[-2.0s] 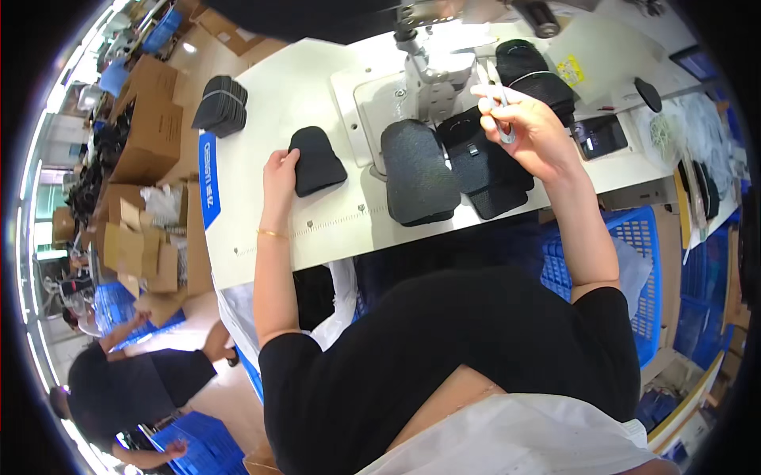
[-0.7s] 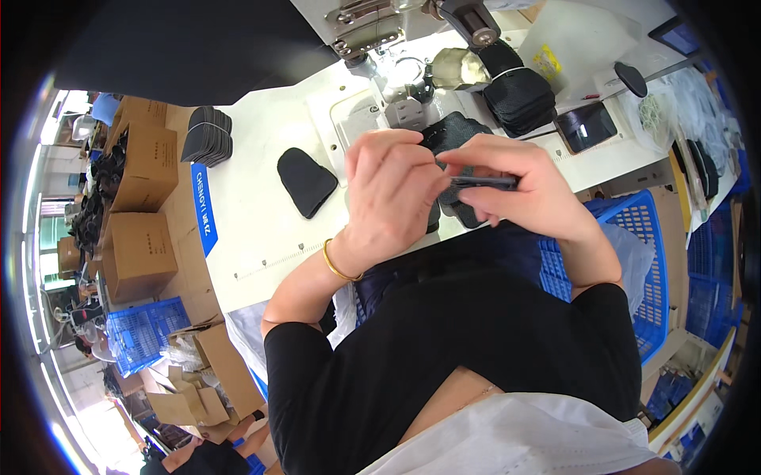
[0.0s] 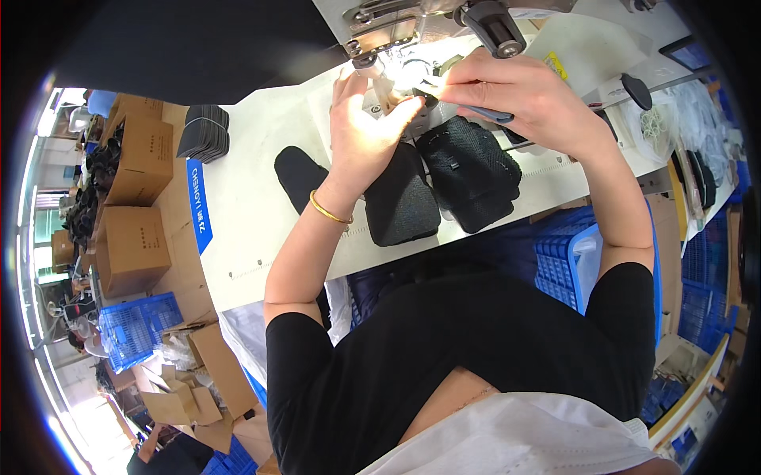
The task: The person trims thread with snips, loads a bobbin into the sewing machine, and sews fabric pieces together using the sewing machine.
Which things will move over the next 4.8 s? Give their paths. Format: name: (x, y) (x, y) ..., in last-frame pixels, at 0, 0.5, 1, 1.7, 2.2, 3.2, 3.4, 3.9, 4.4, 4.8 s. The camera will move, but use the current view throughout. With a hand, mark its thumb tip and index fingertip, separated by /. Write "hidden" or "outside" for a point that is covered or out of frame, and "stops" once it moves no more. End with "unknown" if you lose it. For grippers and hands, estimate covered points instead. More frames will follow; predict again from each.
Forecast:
grey thread snips: (470, 107) (469, 140) hidden hidden hidden hidden hidden hidden hidden hidden
left hand: (418, 105)/(388, 74) (410, 105)/(382, 77) (360, 123)/(353, 101) (372, 123)/(369, 105) (387, 134)/(384, 112) (409, 137)/(407, 129) (411, 134)/(409, 127) (407, 135)/(406, 129) (403, 143)/(402, 140) (403, 143)/(403, 138)
right hand: (470, 113)/(449, 95) (457, 124)/(455, 108) (450, 77)/(417, 64) (460, 74)/(428, 67) (448, 77)/(435, 65) (475, 38)/(457, 29) (480, 36)/(456, 30) (480, 27)/(452, 23) (466, 45)/(448, 34) (467, 36)/(452, 24)

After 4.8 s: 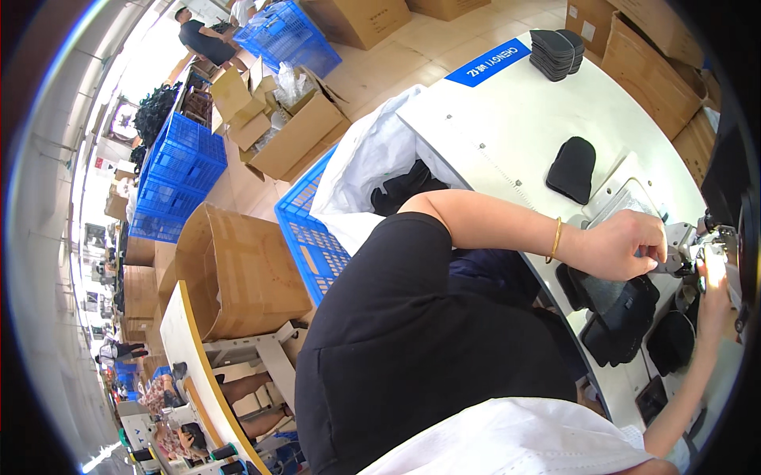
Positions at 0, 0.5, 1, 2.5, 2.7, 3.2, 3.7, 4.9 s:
grey thread snips: hidden hidden hidden (653, 343) (635, 352) (631, 334) (649, 343) (636, 331)
metal bobbin case with bobbin: hidden hidden hidden (670, 299) (655, 307) (635, 295) (640, 273) (641, 292)
left hand: (651, 264)/(656, 263) (648, 265)/(653, 264) (645, 260)/(650, 259) (663, 303)/(667, 308) (651, 298)/(662, 302) (639, 283)/(643, 291) (640, 263)/(648, 275) (644, 270)/(645, 284)
right hand: (706, 277)/(711, 261) (711, 279)/(713, 258) (707, 277)/(711, 259) (663, 327)/(682, 306) (649, 328)/(667, 314) (632, 309)/(652, 286) (642, 307)/(657, 299) (636, 306)/(653, 283)

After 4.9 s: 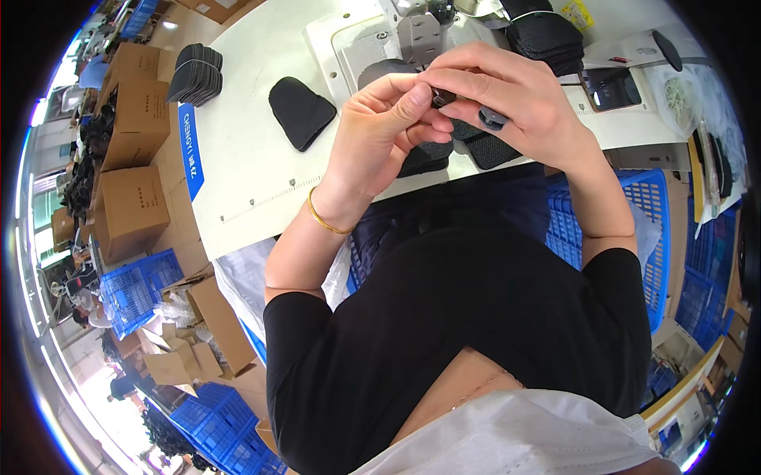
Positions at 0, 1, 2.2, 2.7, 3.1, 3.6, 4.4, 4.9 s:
grey thread snips: (491, 118) (524, 122) (550, 130) (603, 157) (520, 105) (455, 97) (539, 106) (447, 98)
metal bobbin case with bobbin: (439, 95) (418, 118) (478, 140) (400, 99) (340, 93) (343, 101) (292, 112) (317, 104)
left hand: (409, 84)/(433, 83) (423, 117)/(421, 87) (471, 136)/(483, 118) (390, 95)/(408, 81) (326, 88)/(347, 72) (325, 96)/(348, 79) (274, 111)/(297, 80) (297, 105)/(318, 76)
right hand: (459, 103)/(431, 76) (475, 130)/(466, 126) (537, 76)/(522, 97) (622, 122)/(594, 111) (537, 104)/(513, 86) (449, 110)/(442, 90) (537, 117)/(539, 98) (424, 124)/(436, 97)

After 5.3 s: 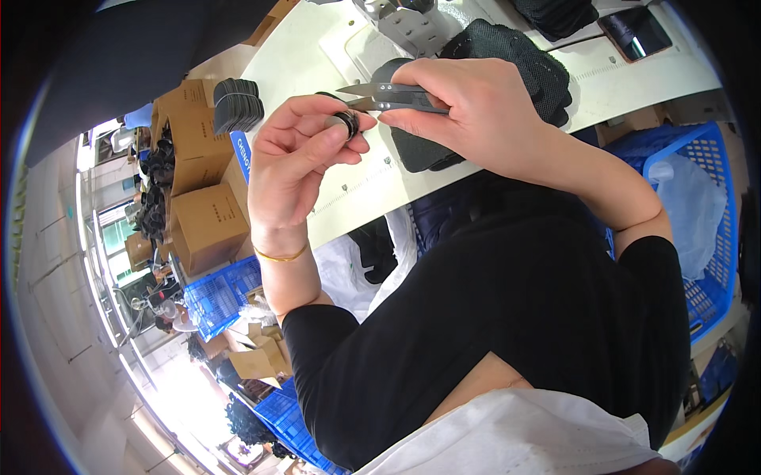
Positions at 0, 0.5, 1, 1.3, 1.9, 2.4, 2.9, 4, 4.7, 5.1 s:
grey thread snips: (390, 97) (392, 87) (443, 63) (452, 74) (456, 63) (576, 55) (575, 44) stops
metal bobbin case with bobbin: (344, 125) (348, 120) (371, 117) (361, 110) (388, 120) (376, 97) (434, 97) outside hidden hidden
left hand: (332, 130)/(340, 100) (333, 121)/(343, 91) (357, 118)/(375, 91) (350, 110)/(359, 74) (376, 122)/(388, 72) (378, 107)/(369, 81) (436, 108)/(429, 78) (434, 112)/(446, 105) (393, 103)/(384, 91) (414, 12)/(400, 8)
right hand: (395, 121)/(407, 91) (395, 114)/(408, 84) (423, 83)/(434, 67) (448, 92)/(460, 67) (457, 75)/(464, 57) (589, 67)/(584, 43) (444, 71)/(447, 67) (431, 1)/outside outside outside

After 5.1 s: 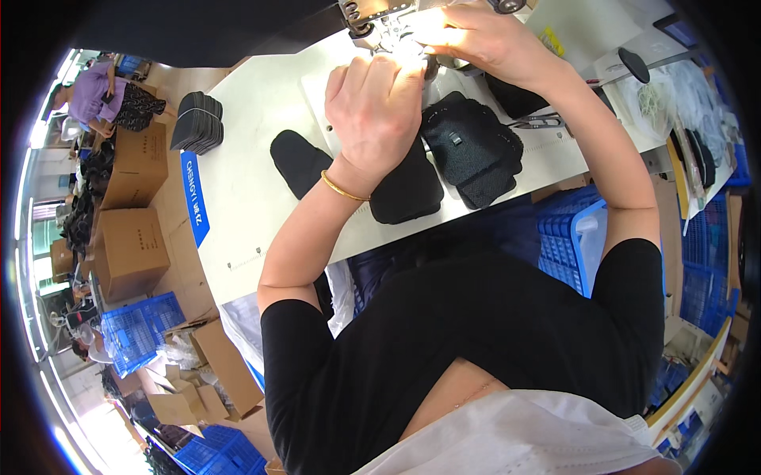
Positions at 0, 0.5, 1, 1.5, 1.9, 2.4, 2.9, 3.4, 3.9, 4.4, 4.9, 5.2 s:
metal bobbin cover: hidden hidden hidden hidden hidden hidden hidden hidden hidden (453, 50) (415, 47) hidden
left hand: (419, 74)/(413, 69) (402, 65)/(393, 68) (403, 64)/(402, 68) (390, 63)/(392, 67) (388, 67)/(387, 70) (388, 67)/(388, 63) (396, 62)/(392, 64) (396, 60)/(390, 66) (378, 67)/(368, 62) (322, 18)/(344, 18) (340, 24)/(358, 14) (291, 133)/(263, 149)
right hand: (438, 49)/(426, 38) (446, 50)/(423, 39) (450, 62)/(429, 45) (434, 48)/(416, 28) (447, 52)/(429, 43) (428, 50)/(423, 39) (431, 35)/(432, 23) (429, 53)/(424, 31) (426, 64)/(435, 53) (439, 11)/(434, 6) (441, 18)/(443, 34) (509, 103)/(494, 93)

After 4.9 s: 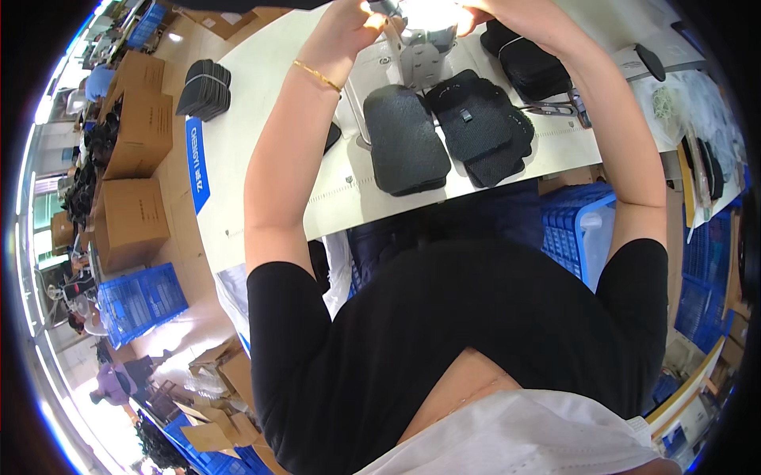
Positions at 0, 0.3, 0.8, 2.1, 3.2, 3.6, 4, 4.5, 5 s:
black fabric piece: (332, 134) (332, 134) (323, 84) (367, 67) (388, 50) (378, 27) (357, 17) (351, 15) (383, 31)
left hand: outside (301, 98)/(271, 114) (323, 85)/(290, 62) (362, 58)/(354, 48) (374, 60)/(373, 33) (378, 64)/(397, 47) (380, 54)/(398, 32) (379, 48)/(399, 25) (370, 41)/(380, 26)
right hand: outside/(465, 11) (527, 83)/(512, 73) (517, 17)/outside (432, 91)/(429, 78) (421, 55)/(423, 75) (414, 48)/(418, 72) (425, 52)/(413, 63) (420, 61)/(406, 72) (418, 62)/(407, 73)

